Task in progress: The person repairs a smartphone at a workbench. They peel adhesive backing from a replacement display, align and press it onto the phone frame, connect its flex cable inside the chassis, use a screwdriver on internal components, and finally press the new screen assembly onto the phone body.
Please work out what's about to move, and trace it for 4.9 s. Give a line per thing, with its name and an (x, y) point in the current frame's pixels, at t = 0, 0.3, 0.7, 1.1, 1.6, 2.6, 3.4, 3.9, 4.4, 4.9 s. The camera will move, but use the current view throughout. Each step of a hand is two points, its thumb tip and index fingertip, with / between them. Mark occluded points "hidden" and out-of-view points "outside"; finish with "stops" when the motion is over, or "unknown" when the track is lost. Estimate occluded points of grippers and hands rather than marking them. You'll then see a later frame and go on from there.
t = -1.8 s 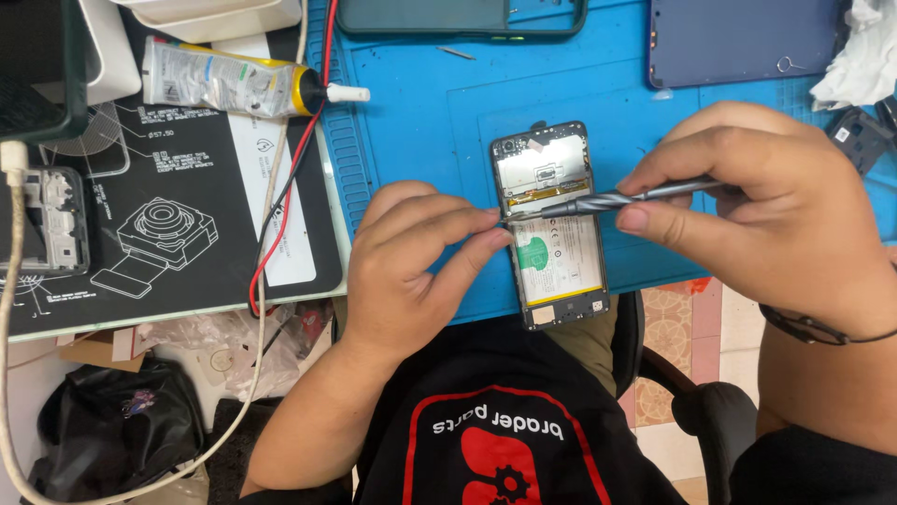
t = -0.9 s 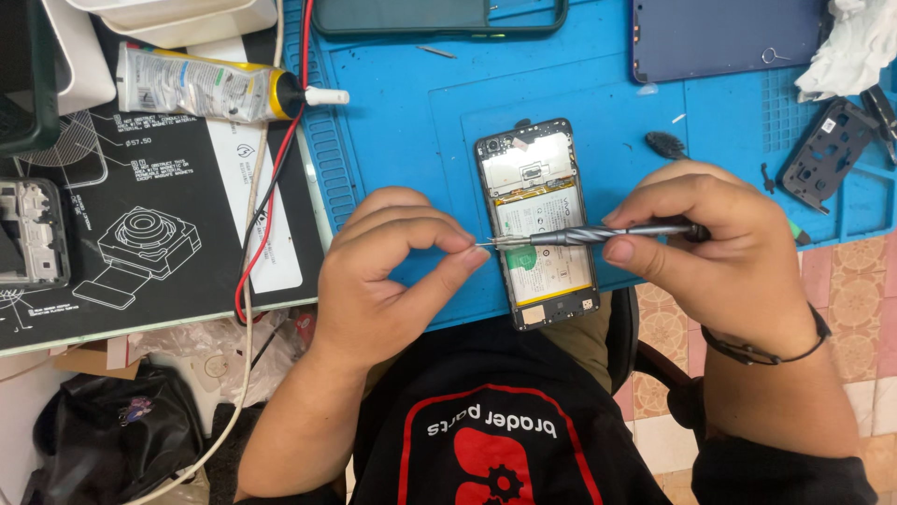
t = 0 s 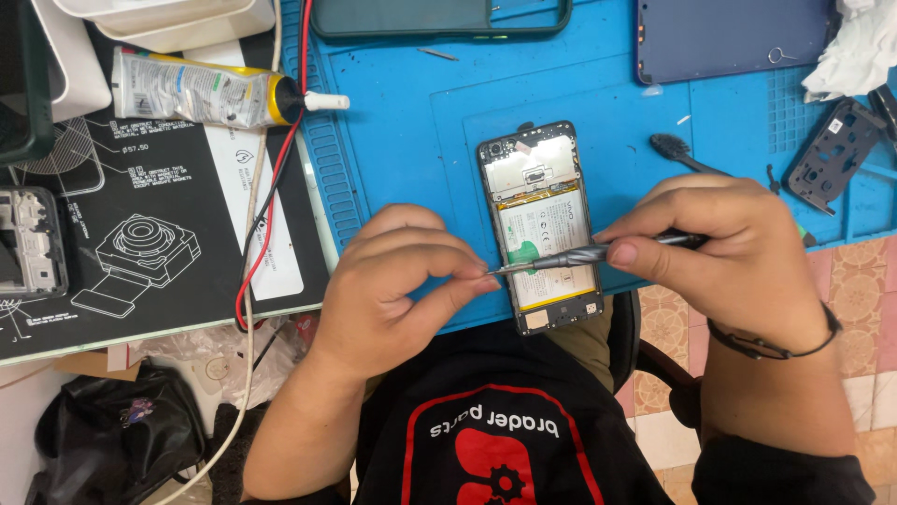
silver precision screwdriver: (596, 254) (592, 253) (684, 130) (657, 115) (609, 118) (625, 114) (593, 224) (558, 240) (545, 233) (536, 234)
left hand: (486, 288)/(473, 275) (496, 303)/(477, 257) (532, 277)/(480, 189) (529, 277)/(480, 189) (532, 273)/(486, 185) (525, 277)/(478, 195) (476, 262)/(467, 247) (447, 275)/(432, 256) stops
right hand: (615, 256)/(614, 239) (621, 259)/(620, 229) (736, 143)/(737, 112) (668, 117)/(672, 87) (621, 113)/(631, 59) (628, 140)/(671, 89) (609, 228)/(618, 212) (579, 232)/(578, 226) (566, 228)/(567, 222) (557, 231)/(557, 219)

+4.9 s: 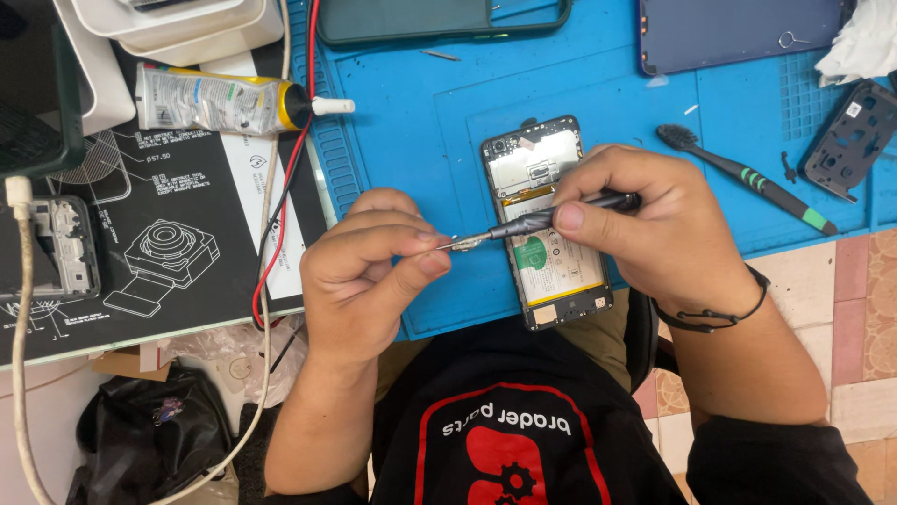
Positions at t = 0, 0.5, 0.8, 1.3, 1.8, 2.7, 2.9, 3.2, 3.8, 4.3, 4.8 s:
silver precision screwdriver: (540, 222) (542, 221) (545, 229) (620, 145) (533, 129) hidden hidden hidden (580, 197) (581, 213) (610, 233)
left hand: (447, 265)/(433, 245) (451, 265)/(437, 247) (455, 277)/(442, 257) (520, 275)/(484, 210) (528, 264)/(481, 185) (527, 272)/(480, 186) (529, 272)/(485, 189) (525, 268)/(485, 195) (483, 241)/(473, 216) (492, 254)/(481, 233) (485, 259)/(475, 242)
right hand: (560, 218)/(560, 207) (564, 215)/(565, 209) (566, 218)/(568, 220) (634, 159)/(650, 135) (546, 142)/(569, 123) (501, 142)/(523, 94) (521, 141)/(562, 102) (550, 152)/(554, 106) (593, 208)/(610, 179) (596, 243)/(594, 197) (624, 249)/(633, 214)

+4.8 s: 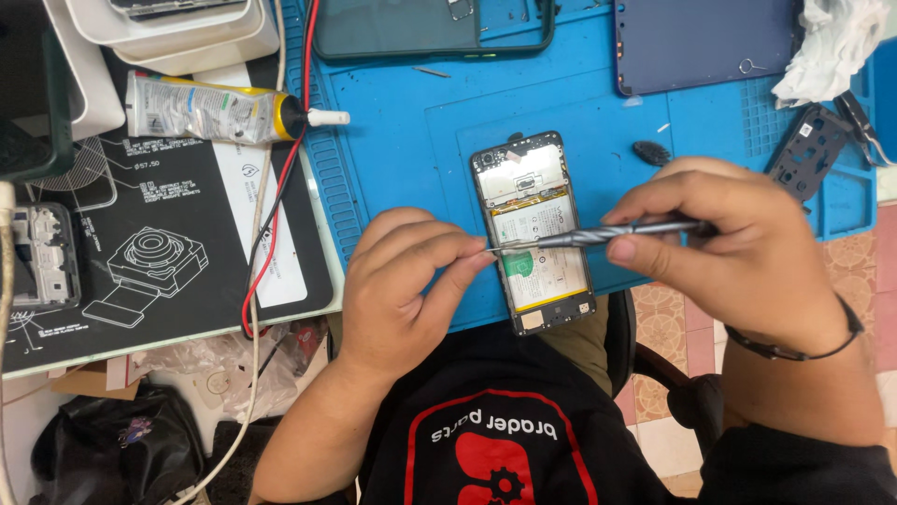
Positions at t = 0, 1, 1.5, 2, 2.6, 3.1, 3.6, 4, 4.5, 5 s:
smartphone body with exposed battery: (533, 233) (533, 233) (533, 233) (533, 233) (533, 233) (533, 233) (533, 233) (533, 233) (541, 244) (592, 245)
silver precision screwdriver: (600, 236) (601, 249) (665, 175) (642, 169) (603, 167) (595, 177) (594, 175) (610, 147) (600, 170) (600, 170)
left hand: (483, 261)/(473, 244) (494, 264)/(489, 251) (533, 268)/(489, 196) (532, 269)/(487, 198) (531, 266)/(490, 194) (528, 267)/(488, 197) (525, 272)/(483, 204) (518, 270)/(477, 210) (522, 266)/(487, 215) (523, 298)/(457, 202)
right hand: (614, 251)/(622, 218) (612, 258)/(617, 232) (691, 182)/(683, 156) (663, 172)/(655, 147) (614, 167)/(618, 114) (616, 195)/(616, 149) (620, 188)/(663, 156) (643, 181)/(640, 149) (520, 341)/(562, 240) (645, 350)/(592, 244)

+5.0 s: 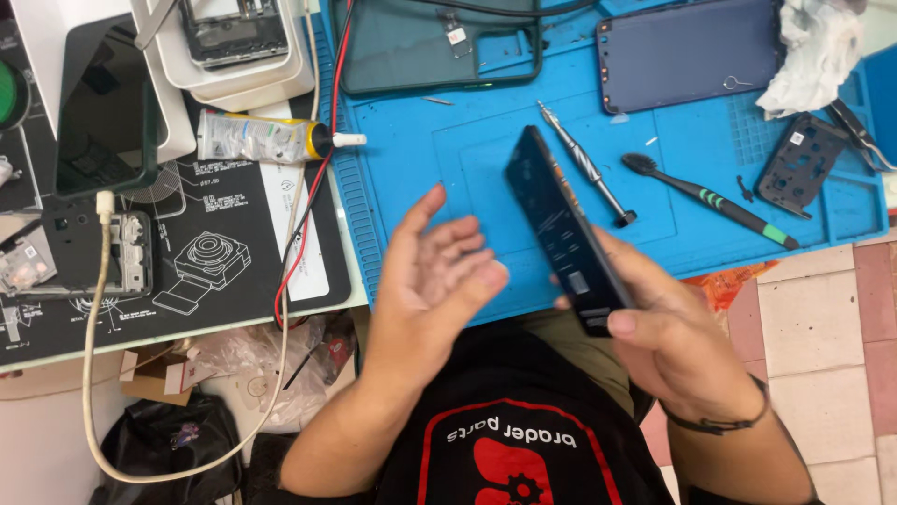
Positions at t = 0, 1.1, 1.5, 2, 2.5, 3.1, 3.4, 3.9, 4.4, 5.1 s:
smartphone body with exposed battery: (568, 231) (489, 262) (438, 232) (443, 237) (445, 245) (442, 238) (532, 258) (587, 306) (562, 309) (437, 240)
left hand: (495, 273)/(442, 192) (508, 293)/(497, 253) (447, 250)/(438, 227) (452, 260)/(441, 233) (456, 272)/(445, 240) (449, 253)/(438, 231) (507, 297)/(515, 268) (558, 331)/(604, 319) (526, 326)/(570, 314) (461, 284)/(442, 261)
right hand: (607, 321)/(570, 231) (541, 307)/(543, 270) (743, 132)/(747, 118) (721, 89)/(732, 63) (687, 76)/(698, 60) (733, 94)/(741, 81) (715, 95)/(728, 79) (698, 85)/(712, 72) (693, 89)/(700, 72) (728, 122)/(719, 108)

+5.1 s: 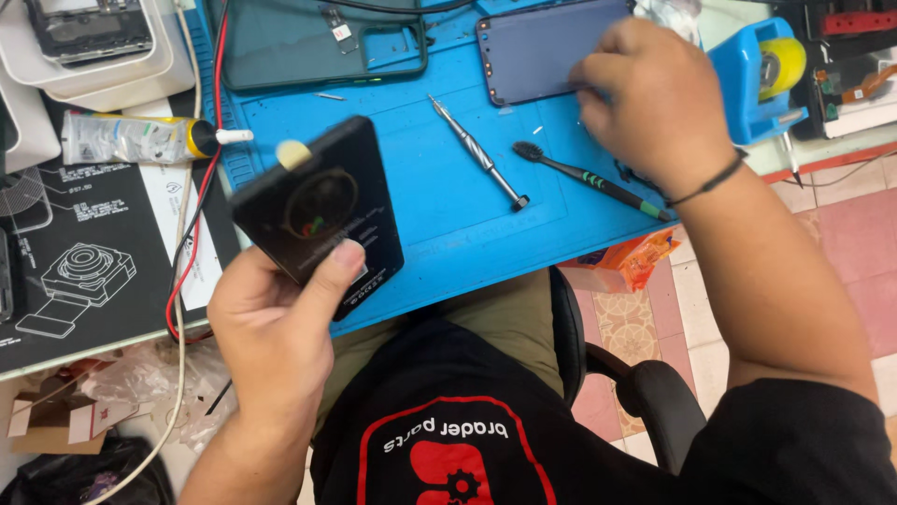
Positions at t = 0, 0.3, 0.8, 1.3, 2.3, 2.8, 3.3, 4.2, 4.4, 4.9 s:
smartphone body with exposed battery: (322, 217) (304, 227) (312, 240) (294, 262) (273, 264) (467, 195) (453, 193) (441, 229) (443, 222) (427, 231)
purple phone back cover: (555, 50) (554, 48) outside (498, 47) (324, 191) (324, 191) (355, 202) (317, 230) (338, 236) (369, 238)
left hand: (350, 260)/(329, 238) (324, 253)/(308, 235) (322, 255)/(309, 235) (302, 280)/(285, 256) (285, 297)/(259, 254) (331, 286)/(304, 248) (332, 268)/(281, 232) (368, 310)/(330, 215) (395, 321)/(350, 212) (440, 336)/(381, 218)
right hand: (590, 101)/(580, 88) (580, 84)/(574, 79) outside (571, 48)/(561, 49) (331, 351)/(347, 210) (486, 248)/(430, 201) (464, 244)/(428, 199) (474, 260)/(433, 220) (465, 261)/(439, 216) (442, 275)/(406, 241)

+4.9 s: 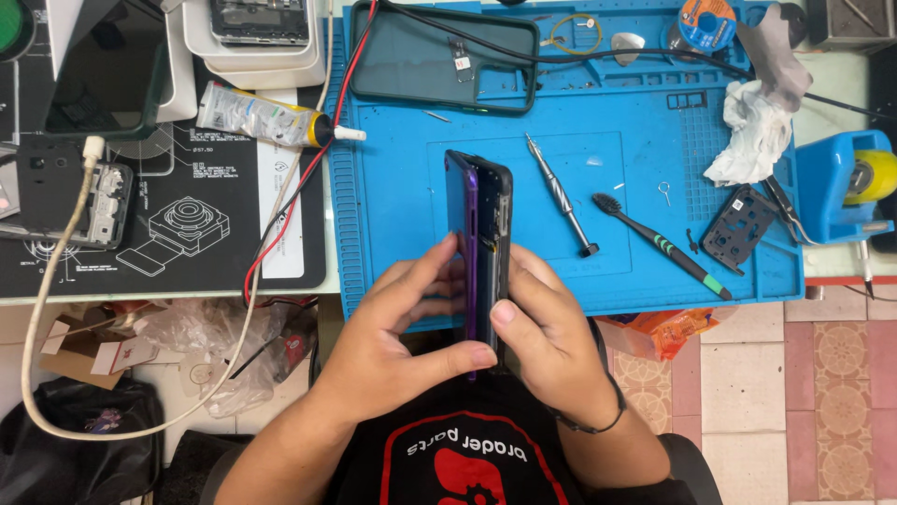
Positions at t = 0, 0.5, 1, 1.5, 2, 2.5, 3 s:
smartphone body with exposed battery: (493, 260) (496, 250) (443, 208) (449, 224) (426, 232) (402, 252) (373, 222)
purple phone back cover: (464, 260) (481, 247) (448, 186) (438, 194) (427, 204) (440, 208) (411, 210)
left hand: (483, 361)/(454, 239) (496, 381)/(484, 267) (433, 255)/(407, 236) (421, 238)/(416, 189) (420, 244)/(406, 202) (384, 225)/(372, 184) (332, 200)/(325, 163)
right hand: (500, 304)/(471, 264) (492, 337)/(484, 259) (481, 259)/(497, 204) (483, 212)/(491, 176) (459, 240)/(492, 197) (431, 282)/(474, 287) (434, 308)/(467, 294)

